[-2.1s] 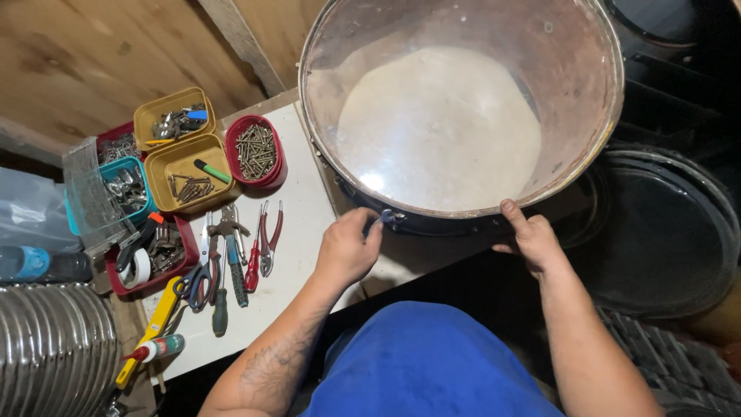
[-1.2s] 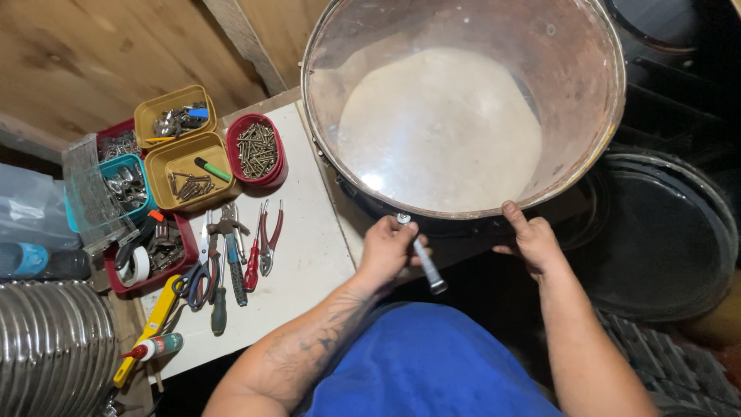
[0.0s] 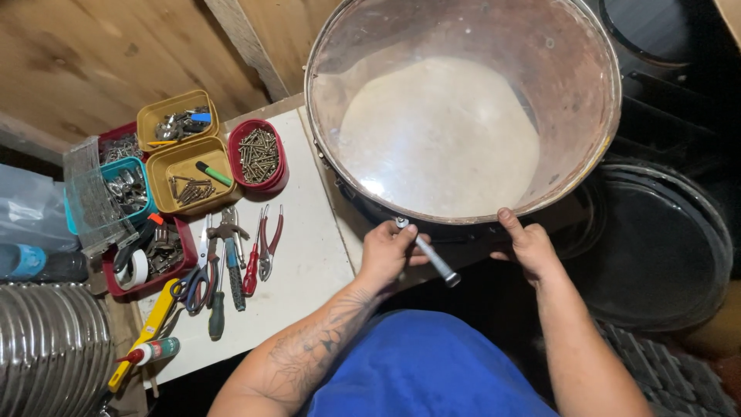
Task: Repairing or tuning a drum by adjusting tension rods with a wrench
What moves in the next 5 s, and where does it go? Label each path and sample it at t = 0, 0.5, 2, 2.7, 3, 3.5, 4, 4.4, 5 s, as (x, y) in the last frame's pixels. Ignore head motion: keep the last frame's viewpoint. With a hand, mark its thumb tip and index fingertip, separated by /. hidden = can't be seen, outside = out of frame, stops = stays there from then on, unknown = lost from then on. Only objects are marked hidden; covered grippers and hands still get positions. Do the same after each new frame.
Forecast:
silver wrench: (428, 251) (370, 228) (373, 233) (415, 253) (380, 214) (413, 248) (400, 254) (367, 222) (426, 236)
left hand: (414, 226)/(412, 230) (385, 228)/(380, 225) (394, 232)/(391, 229) (409, 221)/(408, 226) (383, 219)/(378, 221) (403, 221)/(403, 224) (407, 222)/(405, 227) (385, 221)/(381, 225) (406, 214)/(411, 221)

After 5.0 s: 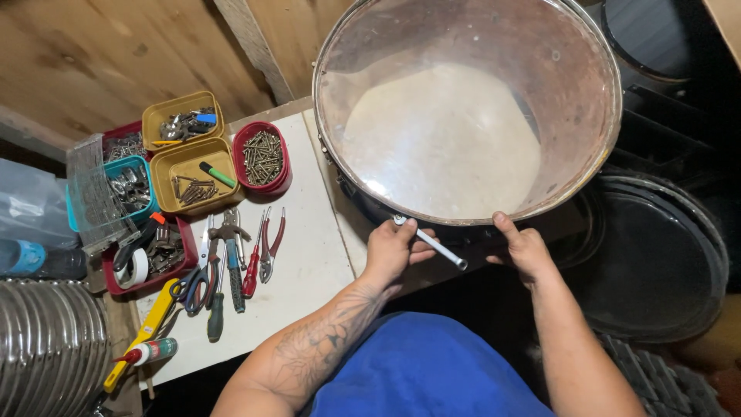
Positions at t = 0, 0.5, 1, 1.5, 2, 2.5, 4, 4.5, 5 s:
silver wrench: (431, 242) (384, 215) (409, 253) (402, 255) (385, 252) (425, 239) (397, 254) (375, 245) (419, 239)
left hand: (412, 220)/(415, 227) (385, 222)/(379, 221) (405, 226)/(403, 227) (410, 230)/(406, 234) (391, 232)/(390, 230) (407, 217)/(410, 222) (411, 228)/(408, 234) (382, 225)/(382, 222) (402, 215)/(403, 219)

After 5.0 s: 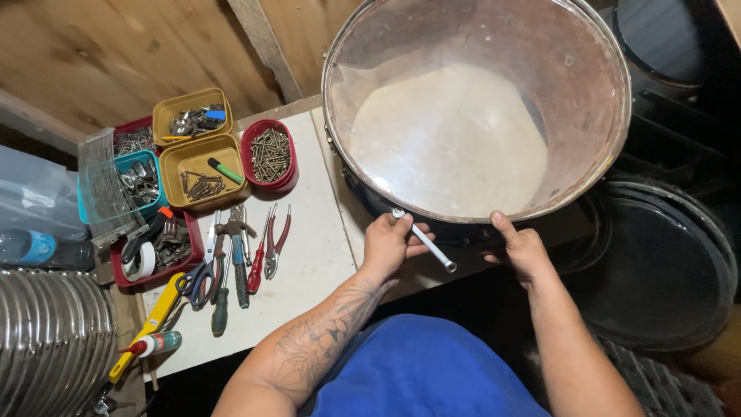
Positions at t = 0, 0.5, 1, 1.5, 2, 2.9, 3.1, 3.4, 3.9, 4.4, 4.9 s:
silver wrench: (425, 240) (381, 209) (400, 243) (425, 229) (393, 243) (391, 240) (408, 241) (422, 233) (380, 204) (404, 242) (375, 215)
left hand: (408, 216)/(409, 219) (385, 212)/(384, 209) (402, 218)/(403, 221) (404, 207)/(412, 214) (396, 214)/(397, 217) (392, 215)/(393, 213) (400, 215)/(399, 216) (404, 209)/(410, 214) (386, 211)/(372, 210) (398, 216)/(401, 217) (388, 221)/(392, 220)

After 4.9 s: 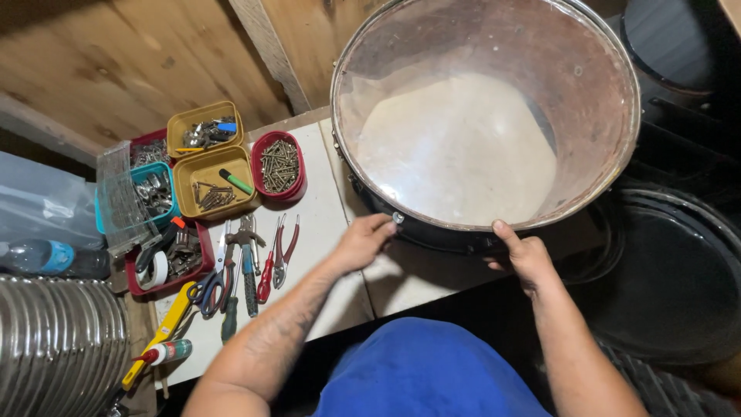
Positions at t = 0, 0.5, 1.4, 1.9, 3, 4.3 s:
silver wrench: (382, 225) (392, 244) (409, 254) (377, 226) (415, 250) (413, 252)

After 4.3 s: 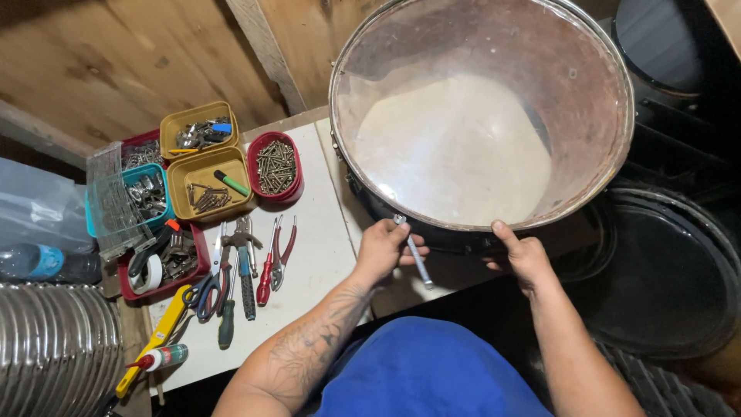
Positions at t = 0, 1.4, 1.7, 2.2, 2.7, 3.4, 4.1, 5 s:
silver wrench: (415, 251) (397, 256) (401, 255) (428, 243) (414, 249) (382, 251) (429, 244) (353, 237)
left hand: (405, 224)/(406, 228) (398, 225)/(403, 227) (398, 225)/(404, 226) (405, 219)/(415, 224) (405, 222)/(411, 228) (393, 230)/(393, 225) (411, 221)/(412, 224) (367, 239)/(358, 237)
right hand: (491, 224)/(490, 248) (489, 222)/(490, 249) (488, 222)/(489, 247) (488, 220)/(488, 247) (489, 223)/(489, 248) (490, 223)/(491, 246) (489, 222)/(489, 248) (508, 223)/(555, 211)

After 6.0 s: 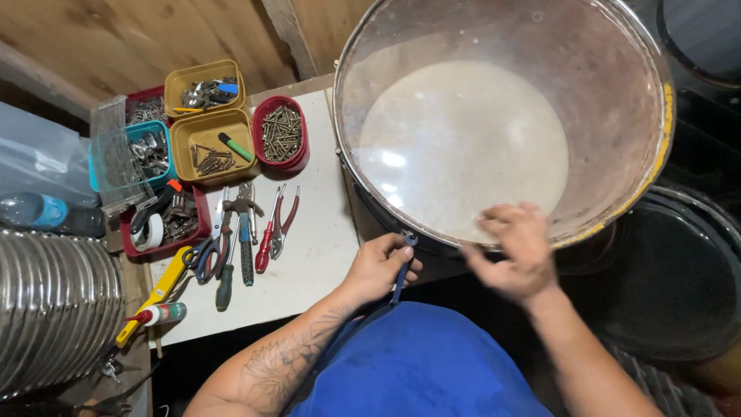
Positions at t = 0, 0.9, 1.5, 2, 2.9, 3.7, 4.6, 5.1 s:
silver wrench: (403, 272) (353, 214) (425, 255) (381, 219) (425, 255) (412, 256) (372, 217) (392, 249)
left hand: (411, 250)/(414, 248) (365, 217)/(364, 212) (413, 228)/(410, 228) (388, 223)/(385, 220) (414, 228)/(413, 227) (407, 226)/(406, 227) (383, 219)/(382, 211) (401, 223)/(400, 225)
right hand: (461, 245)/(477, 227) (445, 227)/(454, 197) (438, 220)/(452, 186) (439, 219)/(451, 187) stops

